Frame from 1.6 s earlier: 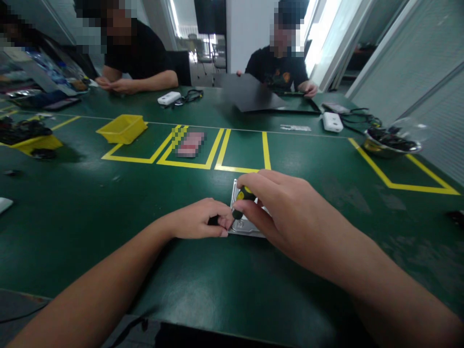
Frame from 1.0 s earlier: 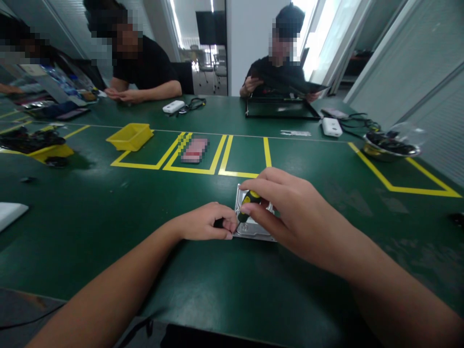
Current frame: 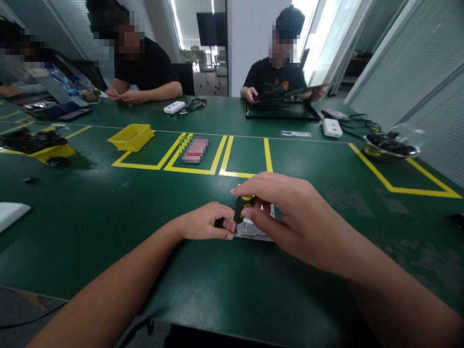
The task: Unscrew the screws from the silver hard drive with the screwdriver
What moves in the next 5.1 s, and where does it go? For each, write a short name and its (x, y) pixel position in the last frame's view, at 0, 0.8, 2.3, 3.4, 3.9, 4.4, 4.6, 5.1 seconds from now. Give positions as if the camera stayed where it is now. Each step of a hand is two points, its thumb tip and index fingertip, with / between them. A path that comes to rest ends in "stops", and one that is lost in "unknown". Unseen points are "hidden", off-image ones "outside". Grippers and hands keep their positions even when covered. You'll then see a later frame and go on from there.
black and yellow screwdriver: (242, 206) (241, 214) (237, 216) (231, 215) stops
right hand: (251, 209)/(233, 199) (244, 214)/(233, 213) (250, 212)/(232, 213) (246, 216)/(230, 215) (246, 215)/(223, 214) (249, 216)/(222, 213) (250, 215)/(221, 214) (244, 214)/(229, 215)

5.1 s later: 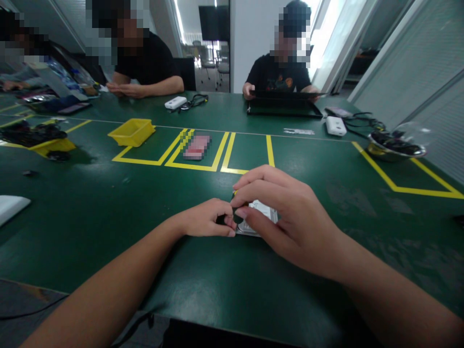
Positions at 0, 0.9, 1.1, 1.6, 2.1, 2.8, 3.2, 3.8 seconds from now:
right hand: (250, 210)/(235, 210) (255, 212)/(221, 209) (252, 212)/(223, 210) (253, 213)/(224, 211) (253, 213)/(224, 209) (250, 212)/(225, 210) (246, 214)/(227, 210) (252, 210)/(223, 208)

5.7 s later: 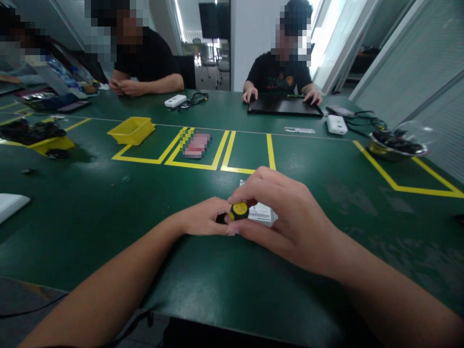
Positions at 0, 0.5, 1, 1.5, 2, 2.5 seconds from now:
right hand: (234, 227)/(232, 209) (249, 210)/(224, 195) (240, 213)/(227, 201) (254, 207)/(228, 201) (259, 205)/(228, 204) (258, 212)/(225, 206)

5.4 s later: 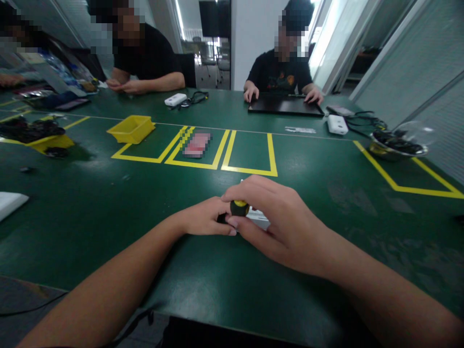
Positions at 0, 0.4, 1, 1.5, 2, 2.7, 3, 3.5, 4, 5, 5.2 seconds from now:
black and yellow screwdriver: (239, 208) (243, 204) (258, 198) (268, 214) (296, 223) (311, 204) (308, 196) (309, 191) (317, 198) stops
right hand: (239, 219)/(222, 205) (237, 216)/(227, 197) (256, 204)/(245, 183) (273, 232)/(255, 204) (304, 251)/(292, 231) (309, 211)/(315, 206) (309, 205)/(312, 197) (307, 201)/(310, 196) (295, 215)/(294, 205) (276, 242)/(265, 223) (277, 241)/(266, 223)

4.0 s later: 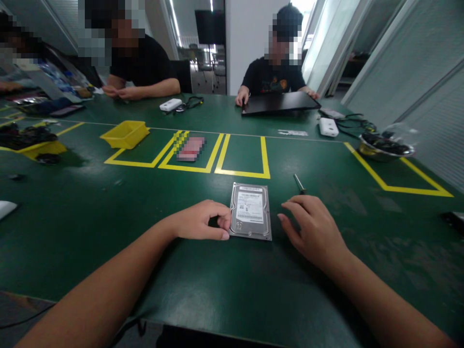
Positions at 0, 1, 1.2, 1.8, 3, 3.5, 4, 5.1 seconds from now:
left hand: (228, 238)/(226, 233) (188, 192)/(177, 197) (156, 191)/(150, 193) (113, 192)/(101, 194) unknown
right hand: (282, 217)/(282, 207) (264, 244)/(254, 225) (265, 243)/(254, 226) (266, 242)/(255, 226) (267, 244)/(256, 227) (268, 244)/(256, 227) (269, 244)/(257, 226) (279, 242)/(267, 227)

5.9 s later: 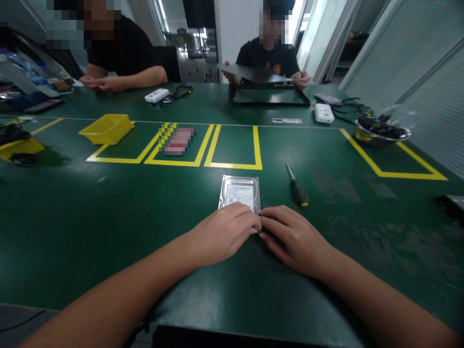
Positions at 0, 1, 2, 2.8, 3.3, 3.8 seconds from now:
right hand: (265, 235)/(255, 223) (264, 235)/(257, 212) (262, 238)/(256, 215) (263, 239)/(255, 216) (264, 242)/(256, 218) (293, 204)/(293, 190)

